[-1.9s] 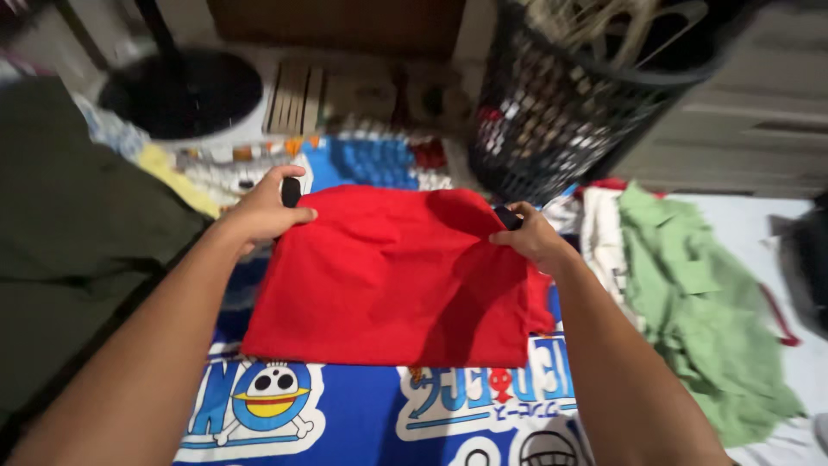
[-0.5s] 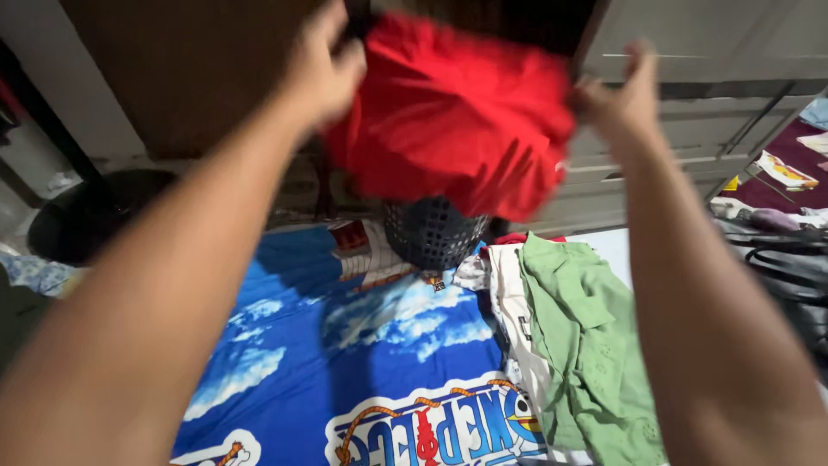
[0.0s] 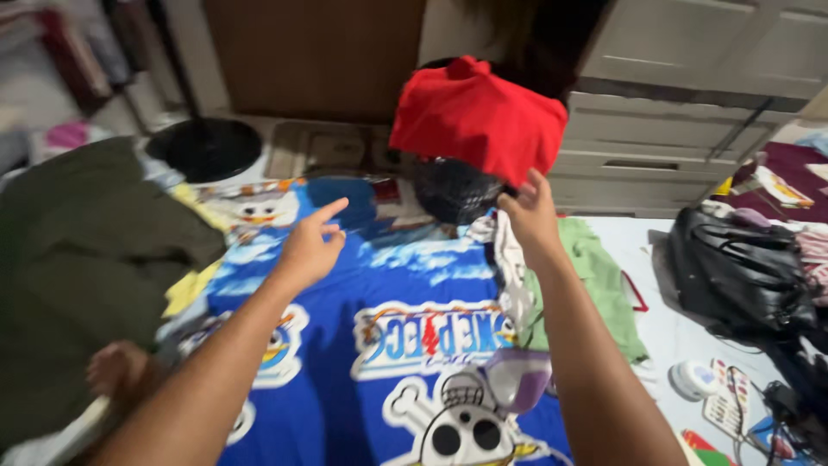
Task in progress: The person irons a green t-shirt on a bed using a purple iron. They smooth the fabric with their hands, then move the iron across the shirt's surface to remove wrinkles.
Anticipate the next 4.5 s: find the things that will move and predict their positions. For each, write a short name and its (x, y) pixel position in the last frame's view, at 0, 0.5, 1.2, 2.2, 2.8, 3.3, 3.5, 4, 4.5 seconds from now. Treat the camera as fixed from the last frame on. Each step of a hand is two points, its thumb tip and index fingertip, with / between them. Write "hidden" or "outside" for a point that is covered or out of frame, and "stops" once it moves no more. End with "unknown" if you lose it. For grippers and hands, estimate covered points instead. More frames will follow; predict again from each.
olive green t-shirt: (84, 265) (84, 265) (84, 265) (277, 390) (232, 414) (314, 443) (314, 417) (311, 405) (237, 452)
left hand: (341, 236)/(345, 201) (166, 290)/(183, 244) outside (129, 282)/(92, 203) (48, 343)/(71, 330) (250, 393)/(258, 383) outside (230, 452)/(238, 433) outside/(217, 454)
right hand: (501, 197)/(531, 170) (401, 311)/(410, 273) (260, 348)/(263, 329) (276, 257)/(282, 199) (392, 280)/(412, 300) (406, 326)/(419, 287) outside (349, 454)/(350, 442) (293, 410)/(278, 444)

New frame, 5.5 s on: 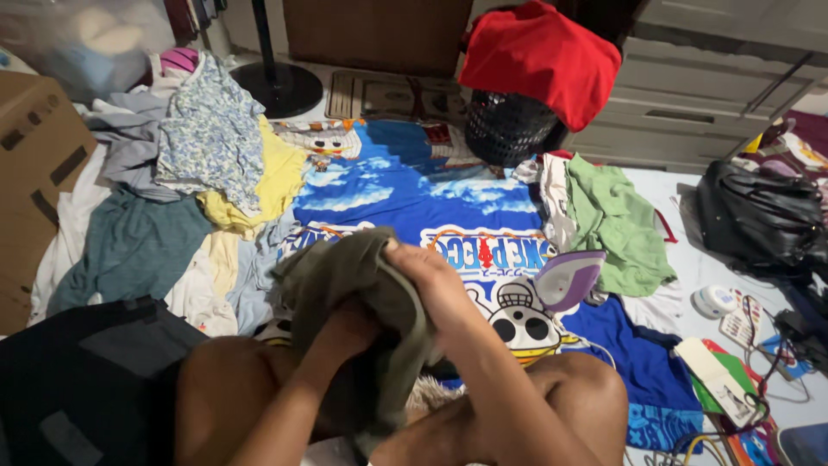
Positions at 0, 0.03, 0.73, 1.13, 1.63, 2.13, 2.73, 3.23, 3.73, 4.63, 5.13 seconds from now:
olive green t-shirt: (356, 304) (360, 311) (390, 337) (410, 310) (370, 320) (362, 316) (370, 320) (350, 320) (392, 326) (374, 251) (403, 276)
left hand: (382, 290)/(386, 289) (384, 289)/(386, 287) (382, 258)/(384, 239) (287, 259)/(298, 263) (317, 300)/(318, 272) (371, 337)/(357, 303) (262, 237)/(283, 233) (403, 312)/(397, 288) (428, 240)/(441, 239) (366, 142)/(374, 127) (371, 232)/(382, 230)
right hand: (400, 247)/(383, 255) (399, 251)/(382, 257) (418, 277)/(406, 272) (513, 245)/(504, 251) (399, 314)/(393, 287) (404, 373)/(415, 384) (416, 333)/(433, 306) (417, 267)/(407, 244) (451, 240)/(447, 224) (400, 250)/(401, 200) (443, 186)/(443, 185)

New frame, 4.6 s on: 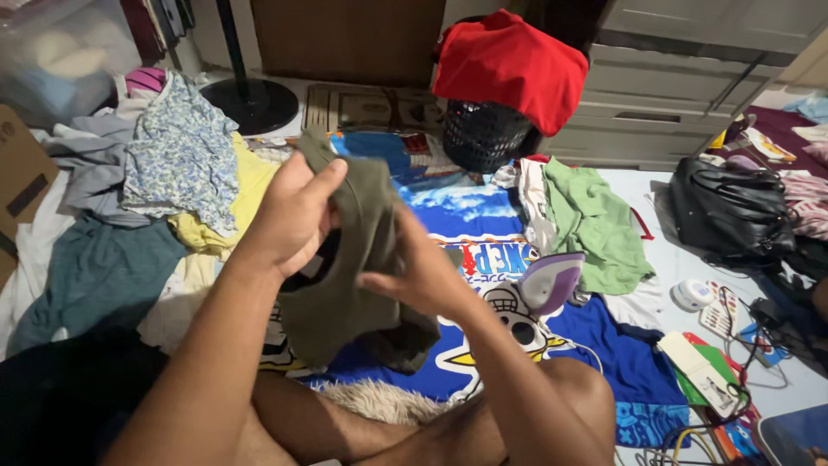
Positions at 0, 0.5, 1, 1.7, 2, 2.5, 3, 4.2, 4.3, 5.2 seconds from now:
olive green t-shirt: (352, 272) (384, 294) (372, 287) (415, 280) (395, 309) (363, 279) (357, 247) (362, 274) (358, 273) (394, 288)
left hand: (336, 164)/(346, 149) (348, 252)/(361, 248) (330, 231)/(373, 232) (348, 368)/(339, 355) (349, 270)/(378, 261) (364, 253)/(369, 199) (293, 218)/(306, 210) (258, 210)/(271, 202) (257, 204)/(269, 195) (387, 257)/(357, 210)
right hand: (377, 269)/(377, 219) (419, 203)/(421, 201) (362, 302)/(351, 298) (500, 143)/(503, 114) (463, 201)/(457, 192) (370, 301)/(360, 288) (471, 197)/(462, 175) (469, 229)/(469, 224) (467, 235)/(470, 229) (472, 216)/(461, 220)

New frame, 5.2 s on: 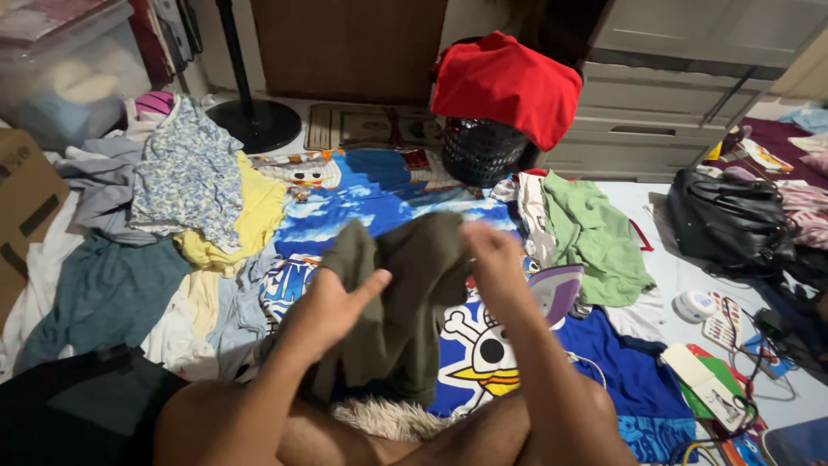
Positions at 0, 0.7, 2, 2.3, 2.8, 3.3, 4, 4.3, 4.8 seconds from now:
olive green t-shirt: (395, 304) (374, 317) (449, 318) (397, 341) (380, 254) (392, 295) (393, 280) (400, 306) (396, 141)
left hand: (384, 274)/(355, 228) (379, 263)/(387, 259) (341, 342)/(338, 338) (259, 295)/(261, 286) (254, 124)/(242, 104) (327, 392)/(332, 352) (297, 336)/(284, 328) (276, 369)/(273, 366) (275, 56)/(279, 44)
right hand: (469, 231)/(458, 235) (433, 290)/(440, 232) (525, 227)/(513, 218) (542, 299)/(522, 283) (522, 151)/(534, 132) (454, 379)/(455, 333) (499, 323)/(509, 319) (530, 366)/(526, 354) (566, 90)/(557, 84)

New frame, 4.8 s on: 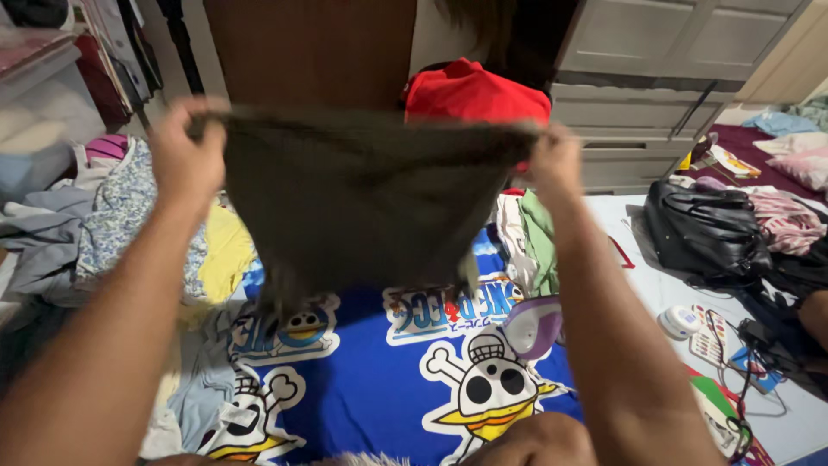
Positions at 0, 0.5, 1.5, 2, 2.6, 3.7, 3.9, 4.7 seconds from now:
olive green t-shirt: (362, 201) (351, 310) (369, 376) (377, 368) (371, 358) (385, 353) stops
left hand: (215, 128)/(218, 115) (223, 406)/(238, 392) outside (269, 365)/(269, 345) (295, 289)/(292, 285) (332, 317)/(335, 305) (340, 319)/(324, 287) (335, 309)/(325, 303)
right hand: (538, 138)/(528, 132) (518, 382)/(509, 373) (417, 450)/(417, 428) (367, 404)/(382, 369) (365, 402)/(378, 362) stops

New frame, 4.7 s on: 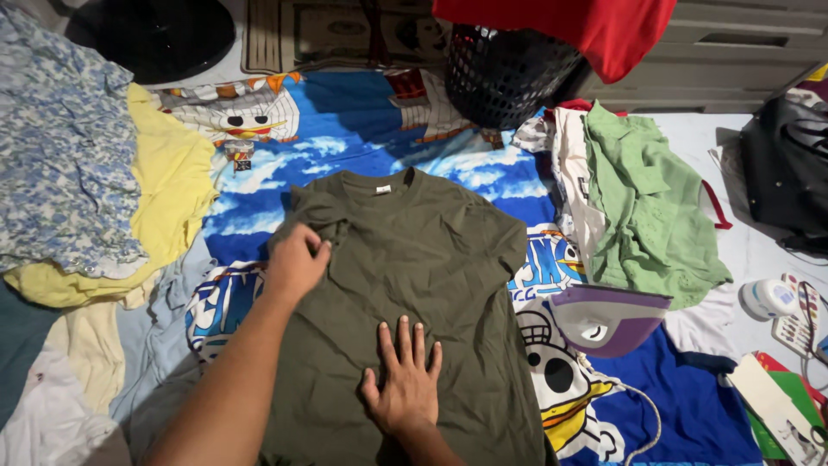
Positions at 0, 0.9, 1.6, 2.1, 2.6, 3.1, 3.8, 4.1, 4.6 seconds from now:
olive green t-shirt: (395, 317) (389, 313) (382, 315) (379, 317) (364, 299) (368, 286) (371, 323) (367, 314) (360, 330)
left hand: (325, 244)/(311, 234) (265, 179)/(281, 174) (208, 239)/(214, 261) (173, 226)/(150, 218) (180, 217)/(160, 208) (171, 208)/(125, 183) (251, 440)/(247, 410) (211, 385)/(201, 362) (178, 453)/(180, 426)
right hand: (368, 373)/(386, 323) (368, 374)/(386, 325) (371, 374)/(387, 324) (369, 373)/(385, 324) (438, 201)/(441, 186) (471, 154)/(478, 150) (492, 432)/(497, 427) outside/(501, 465) (547, 459)/(548, 454)

